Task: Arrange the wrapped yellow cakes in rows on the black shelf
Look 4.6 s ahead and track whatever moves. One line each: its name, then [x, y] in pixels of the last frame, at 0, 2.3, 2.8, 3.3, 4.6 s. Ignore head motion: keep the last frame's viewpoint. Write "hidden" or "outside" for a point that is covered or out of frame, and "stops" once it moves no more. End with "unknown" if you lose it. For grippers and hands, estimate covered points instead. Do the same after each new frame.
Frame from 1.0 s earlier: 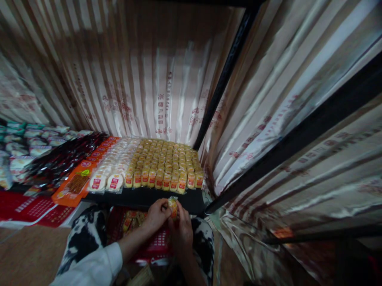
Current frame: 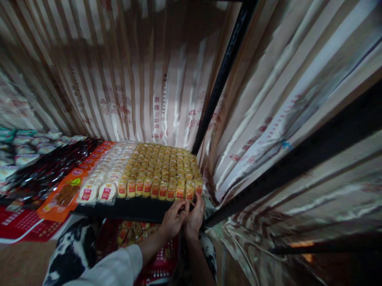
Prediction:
wrapped yellow cake: hidden hidden [137, 235] [143, 246] [197, 191]

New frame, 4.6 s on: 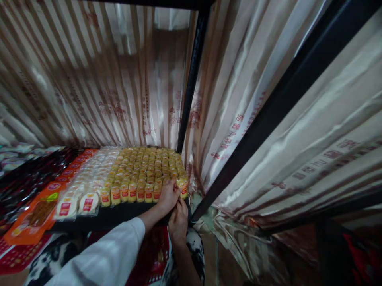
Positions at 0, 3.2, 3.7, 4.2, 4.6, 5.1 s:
wrapped yellow cake: hidden hidden [122, 248] [130, 241] [133, 225] [121, 203]

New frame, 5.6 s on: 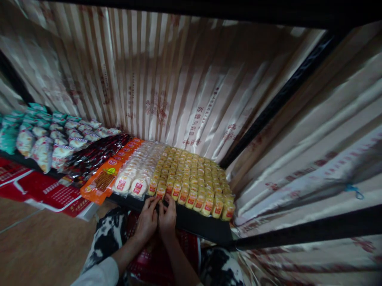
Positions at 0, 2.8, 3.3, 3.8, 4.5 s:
wrapped yellow cake: hidden hidden [157, 246] [161, 249] [168, 226]

